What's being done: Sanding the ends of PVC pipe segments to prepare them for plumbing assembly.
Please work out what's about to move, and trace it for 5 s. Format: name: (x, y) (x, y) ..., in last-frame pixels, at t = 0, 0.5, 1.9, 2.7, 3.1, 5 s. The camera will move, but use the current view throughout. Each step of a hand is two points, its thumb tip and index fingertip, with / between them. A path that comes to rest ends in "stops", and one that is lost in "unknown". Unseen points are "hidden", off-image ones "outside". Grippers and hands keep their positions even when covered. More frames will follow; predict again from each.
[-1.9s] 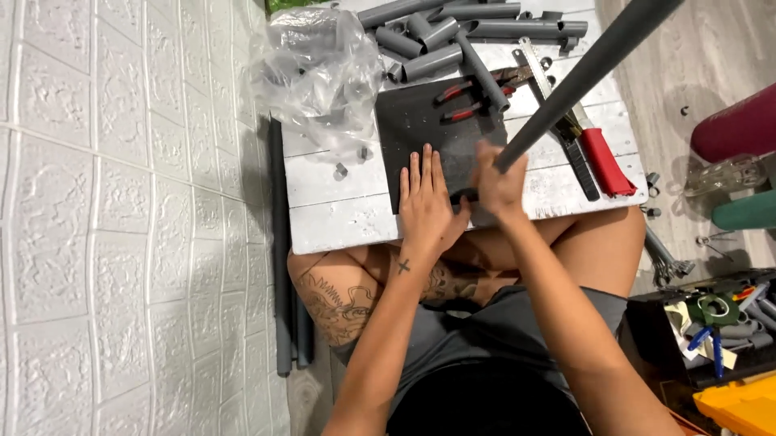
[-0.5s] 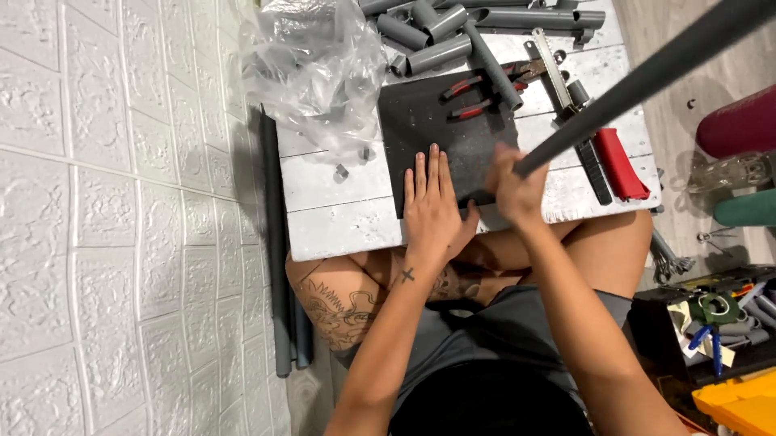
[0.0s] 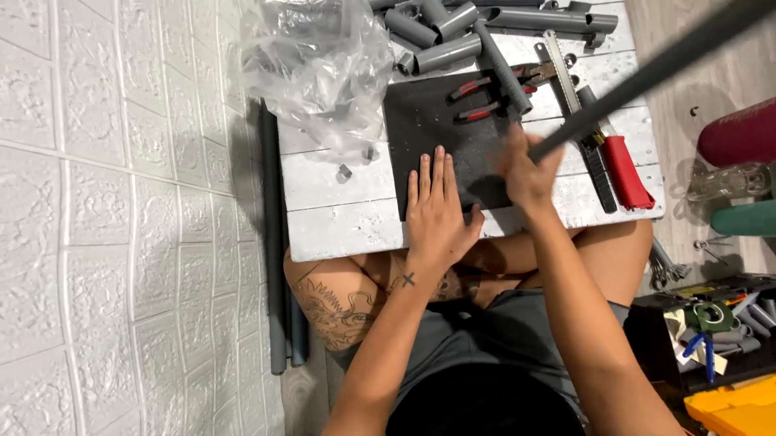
long gray PVC pipe: (633, 87) (618, 76) (604, 76) (665, 125) (699, 114) (699, 160)
left hand: (475, 207)/(448, 153) (475, 209)/(451, 155) (472, 201)/(445, 148) (472, 202)/(446, 147) (502, 225)/(502, 180) unknown
right hand: (517, 133)/(505, 177) (507, 131)/(501, 173) (497, 126)/(491, 167) (561, 135)/(550, 176) (617, 161)/(613, 164) (572, 172)/(607, 167)

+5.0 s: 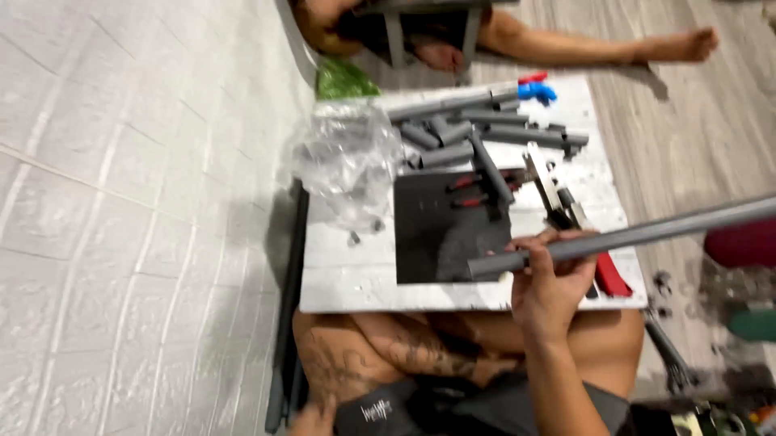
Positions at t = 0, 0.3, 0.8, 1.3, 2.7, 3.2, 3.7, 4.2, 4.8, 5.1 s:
long gray PVC pipe: (637, 235) (632, 238) (616, 258) (598, 251) (555, 169) (543, 158) (745, 255) outside outside outside
right hand: (531, 239)/(564, 237) (539, 245)/(575, 244) (542, 247)/(583, 251) (536, 238)/(570, 244) (500, 202)/(492, 229) (503, 200)/(497, 226) (662, 239)/(624, 264) (649, 270)/(623, 286) (620, 277)/(604, 289) (611, 278)/(595, 294)

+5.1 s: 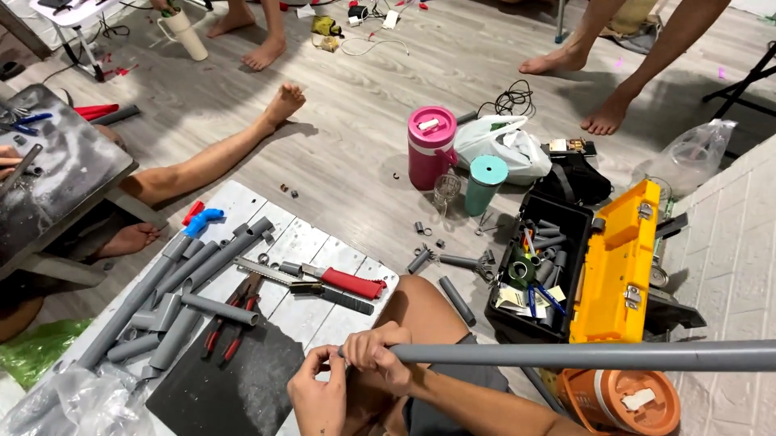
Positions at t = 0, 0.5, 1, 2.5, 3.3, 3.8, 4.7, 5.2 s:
long gray PVC pipe: (570, 355) (480, 373) (354, 408) (364, 376) (367, 372) (307, 408) (357, 394) (365, 402)
left hand: (335, 358)/(337, 356) (321, 367)/(327, 362) (228, 392)/(235, 394) outside/(225, 424) outside/(209, 417) outside outside outside
right hand: (372, 350)/(378, 368) (357, 367)/(354, 385) unknown

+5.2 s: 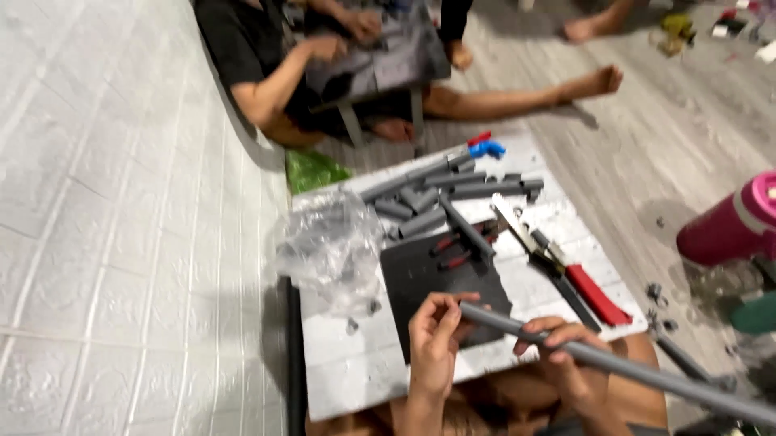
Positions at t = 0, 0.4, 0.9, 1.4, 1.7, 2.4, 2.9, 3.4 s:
long gray PVC pipe: (618, 365) (632, 363) (581, 222) (544, 204) (548, 222) (545, 202) (565, 208) (543, 185)
left hand: (455, 310)/(457, 310) (312, 346)/(317, 337) (331, 400)/(328, 378) (440, 327)/(416, 287) stops
right hand: (552, 355)/(547, 343) (564, 336)/(555, 330) (478, 273)/(483, 284) (445, 269)/(460, 304) (456, 264)/(462, 302) (461, 259)/(462, 294) (464, 269)/(465, 305) (469, 254)/(470, 283)

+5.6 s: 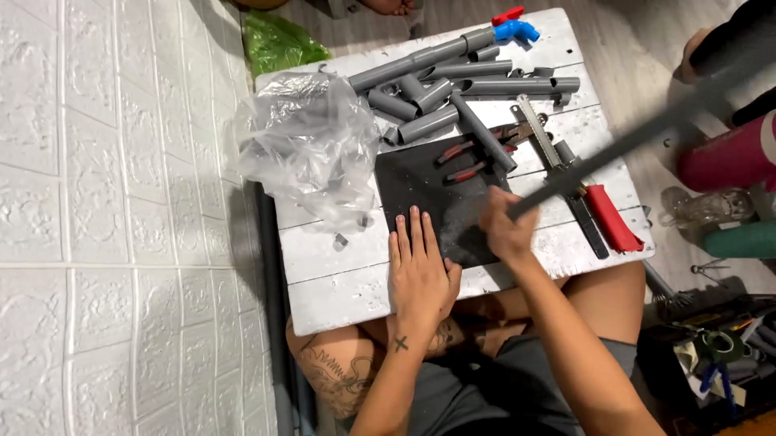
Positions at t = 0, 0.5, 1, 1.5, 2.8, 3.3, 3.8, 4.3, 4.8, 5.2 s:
long gray PVC pipe: (630, 142) (610, 127) (619, 197) (610, 169) (617, 114) (625, 159) (619, 170) (606, 145) (593, 91) (627, 74)
right hand: (492, 194)/(483, 230) (480, 198)/(472, 234) (490, 209)/(480, 243) (496, 188)/(489, 225) (489, 187)/(479, 220) (498, 194)/(491, 220) (495, 192)/(491, 229) (491, 183)/(487, 220) (480, 176)/(477, 219) (487, 178)/(486, 208)

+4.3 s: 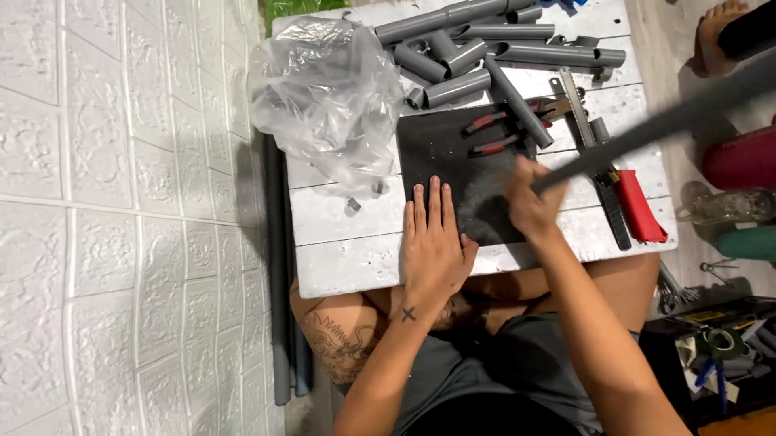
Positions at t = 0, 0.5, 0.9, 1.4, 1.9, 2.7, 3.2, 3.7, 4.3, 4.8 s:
long gray PVC pipe: (649, 131) (645, 70) (686, 54) (695, 137) (670, 97) (628, 35) (637, 92) outside outside outside
left hand: (461, 240)/(445, 185) (463, 239)/(447, 186) (466, 240)/(450, 186) (466, 244)/(448, 193) (462, 239)/(447, 185) (462, 242)/(443, 192) (462, 243)/(443, 196) (524, 264)/(530, 227) (556, 349)/(563, 319) (580, 374)/(588, 346)
right hand: (518, 162)/(508, 201) (506, 154)/(498, 199) (514, 156)/(509, 188) (534, 180)/(527, 208) (506, 165)/(507, 215) (482, 175)/(477, 182) (525, 144)/(508, 164) (700, 198)/(663, 255) outside/(729, 350) outside/(728, 358)

